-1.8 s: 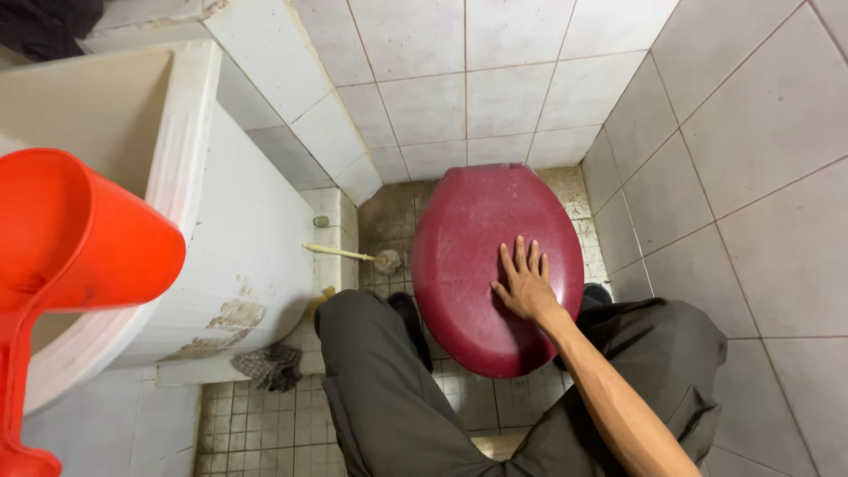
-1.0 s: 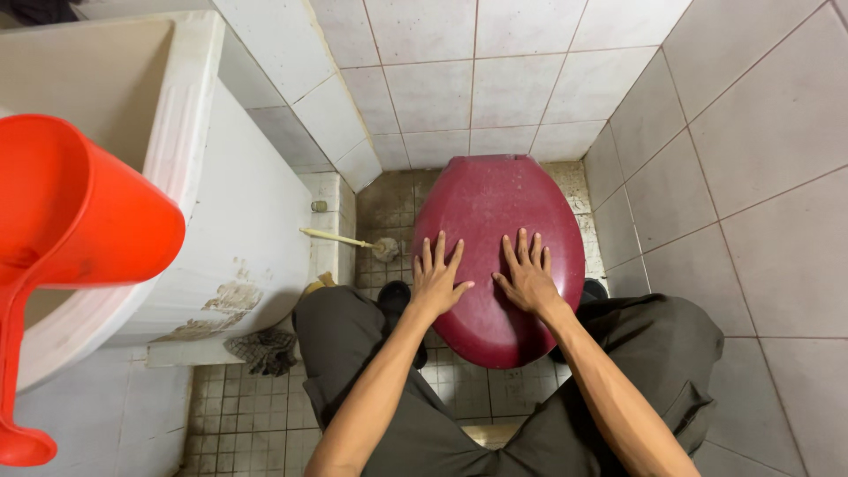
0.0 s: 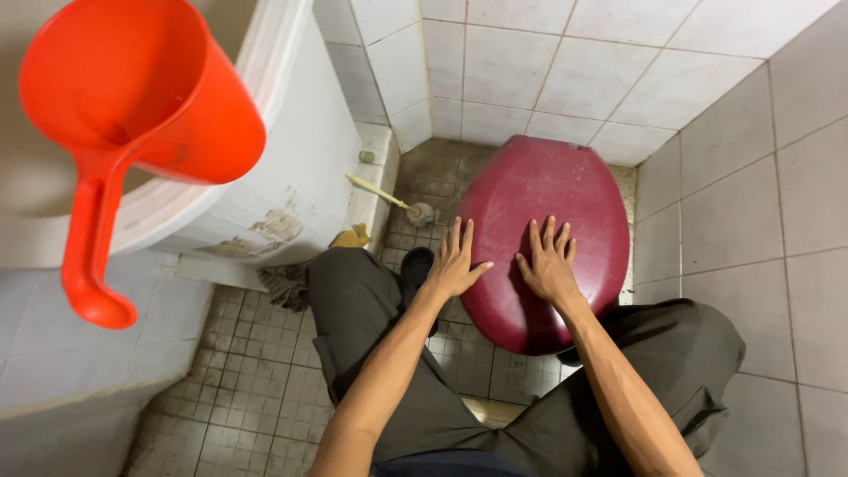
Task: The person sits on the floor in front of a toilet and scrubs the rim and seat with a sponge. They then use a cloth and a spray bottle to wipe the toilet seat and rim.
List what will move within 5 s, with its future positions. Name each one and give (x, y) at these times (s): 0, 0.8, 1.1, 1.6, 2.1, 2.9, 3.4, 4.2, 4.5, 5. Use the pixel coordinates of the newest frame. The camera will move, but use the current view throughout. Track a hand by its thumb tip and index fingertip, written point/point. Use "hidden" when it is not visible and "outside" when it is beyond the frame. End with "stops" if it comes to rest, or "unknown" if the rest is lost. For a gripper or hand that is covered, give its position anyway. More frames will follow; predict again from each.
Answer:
yellow sponge: (351, 237) (351, 237) (351, 237) (351, 237) (348, 235) (407, 213) (445, 239) (615, 286) (620, 287) (701, 293)
maroon toilet lid: (541, 241) (541, 241) (541, 241) (541, 241) (541, 241) (541, 241) (541, 241) (535, 241) (541, 239) (567, 213)
left hand: (492, 265)/(468, 220) (450, 254)/(424, 232) (416, 254)/(390, 237) (346, 258)/(334, 247) (337, 246)/(330, 230) (396, 224)/(395, 224) (433, 255)/(434, 253) (456, 269)/(466, 279) (462, 269)/(464, 272) (478, 222)/(477, 218)
right hand: (518, 257)/(537, 221) (483, 243)/(492, 211) (471, 242)/(480, 209) (441, 244)/(443, 216) (398, 254)/(403, 227) (397, 221)/(407, 213) (442, 245)/(447, 241) (631, 295)/(640, 293) (642, 298)/(656, 295) (716, 316)/(733, 296)

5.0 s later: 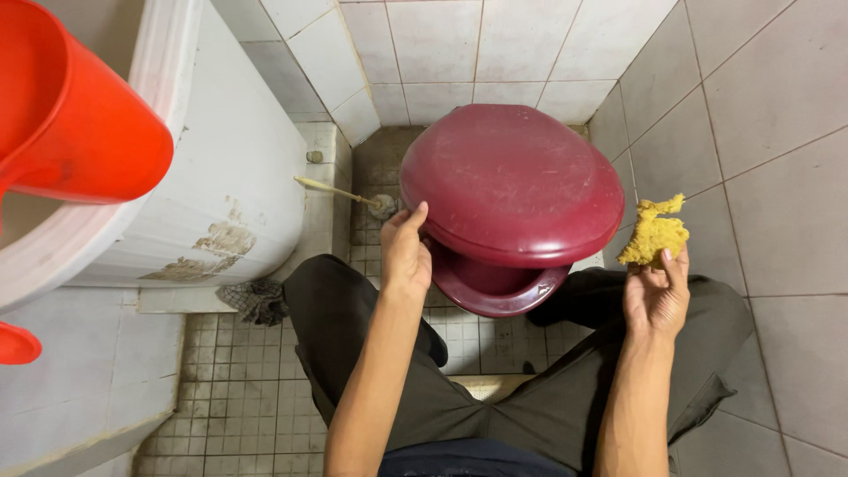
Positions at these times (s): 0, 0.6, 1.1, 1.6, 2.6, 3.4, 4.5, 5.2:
yellow sponge: (655, 233) (582, 227) (569, 223) (570, 219) (626, 232) (570, 245) (554, 145) (556, 206)
maroon toilet lid: (513, 179) (528, 36) (524, 31) (520, 25) (518, 14) stops
maroon toilet seat ring: (510, 260) (521, 85) (526, 36) (522, 30) (502, 198) (489, 219) (493, 212) (493, 212)
left hand: (422, 204)/(423, 200) (412, 45)/(400, 69) outside/(385, 35) outside/(392, 22) (410, 215)/(402, 216) (431, 265)/(417, 265) (548, 163)/(554, 151) (556, 225)/(553, 220)
right hand: (666, 252)/(681, 230) (594, 237)/(606, 225) (581, 232)/(595, 219) (582, 227)/(593, 214) (641, 245)/(655, 238) (568, 251)/(581, 246) (563, 160)/(559, 156) (569, 219)/(562, 210)

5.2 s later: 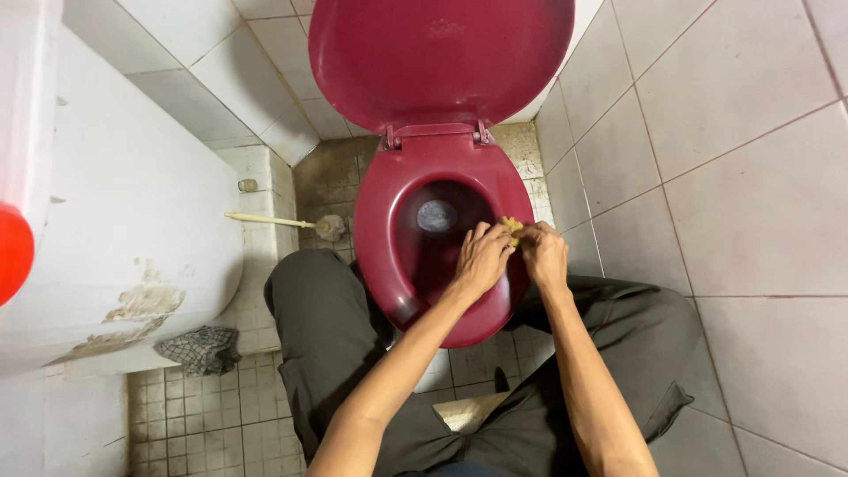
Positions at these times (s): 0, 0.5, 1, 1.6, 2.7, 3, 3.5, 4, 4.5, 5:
yellow sponge: (511, 228) (496, 293) (424, 326) (369, 263) (359, 190) (357, 243) (435, 324) (504, 278) (509, 180) (421, 144)
left hand: (512, 249)/(509, 243) (488, 323)/(492, 314) (423, 346)/(425, 334) (369, 283)/(368, 266) (358, 205)/(356, 195) (355, 257)/(353, 248) (424, 336)/(428, 329) (499, 289)/(505, 279) (502, 188)/(502, 179) (413, 158)/(410, 146)
right hand: (525, 240)/(518, 231) (505, 307)/(497, 295) (433, 342)/(425, 332) (389, 276)/(375, 264) (373, 200)/(361, 189) (364, 254)/(357, 244) (442, 331)/(434, 325) (513, 288)/(512, 280) (511, 185)/(511, 180) (425, 154)/(418, 142)

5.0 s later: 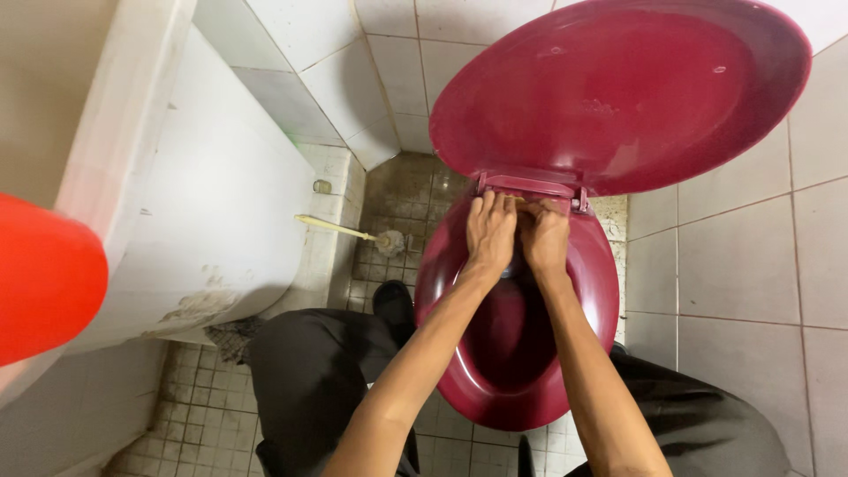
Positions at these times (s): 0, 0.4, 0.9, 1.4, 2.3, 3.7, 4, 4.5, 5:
yellow sponge: (519, 201) (455, 243) (433, 323) (436, 315) (437, 219) (440, 318) (443, 253) (498, 198) (608, 244)
left hand: (506, 213)/(506, 199) (445, 254)/(447, 247) (428, 333)/(430, 328) (430, 329)/(434, 320) (430, 227)/(430, 221) (435, 337)/(440, 329) (439, 273)/(442, 263) (494, 213)/(494, 206) (602, 256)/(606, 239)
right hand: (522, 214)/(518, 199) (463, 258)/(454, 242) (439, 335)/(435, 325) (447, 329)/(441, 318) (443, 225)/(438, 214) (452, 336)/(452, 327) (454, 271)/(453, 261) (507, 221)/(506, 206) (611, 265)/(613, 257)

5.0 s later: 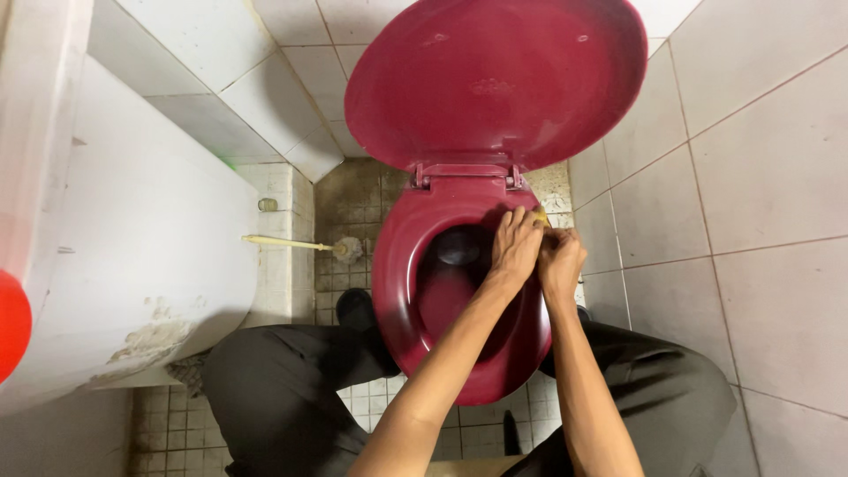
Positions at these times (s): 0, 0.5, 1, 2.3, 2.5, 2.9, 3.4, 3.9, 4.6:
yellow sponge: (541, 217) (532, 326) (511, 340) (527, 199) (537, 231) (536, 322) (453, 369) (397, 323) (390, 208)
left hand: (536, 229)/(538, 213) (525, 348)/(530, 336) (507, 361)/(509, 352) (527, 220)/(525, 211) (535, 249)/(533, 242) (531, 343)/(533, 331) (451, 388)/(452, 372) (396, 345)/(398, 332) (386, 227)/(388, 223)
right hand: (546, 237)/(547, 229) (540, 342)/(542, 339) (521, 356)/(522, 351) (538, 215)/(537, 208) (545, 246)/(547, 242) (546, 336)/(548, 333) (463, 389)/(459, 375) (410, 335)/(407, 326) (400, 222)/(398, 215)

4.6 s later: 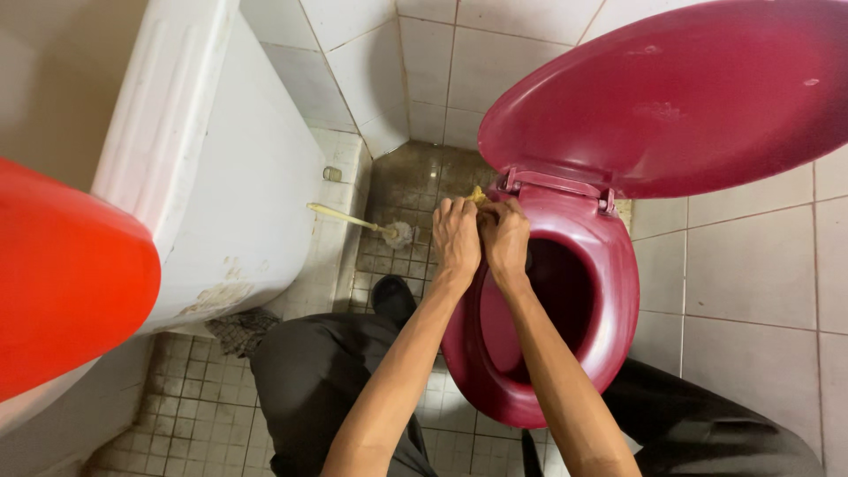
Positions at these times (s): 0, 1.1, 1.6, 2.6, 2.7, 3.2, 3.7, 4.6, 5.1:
yellow sponge: (477, 197) (461, 341) (473, 357) (530, 185) (528, 183) (454, 267) (483, 359) (618, 299) (592, 207)
left hand: (469, 216)/(471, 213) (459, 351)/(459, 342) (469, 368)/(469, 345) (526, 205)/(528, 199) (522, 208)/(524, 199) (451, 287)/(452, 280) (481, 376)/(482, 361) (609, 325)/(615, 304) (582, 237)/(586, 215)
right hand: (486, 214)/(485, 206) (471, 362)/(471, 352) (483, 377)/(480, 365) (537, 209)/(540, 195) (538, 210)/(539, 198) (468, 283)/(465, 274) (495, 383)/(495, 371) (632, 318)/(633, 313) (604, 223)/(607, 214)

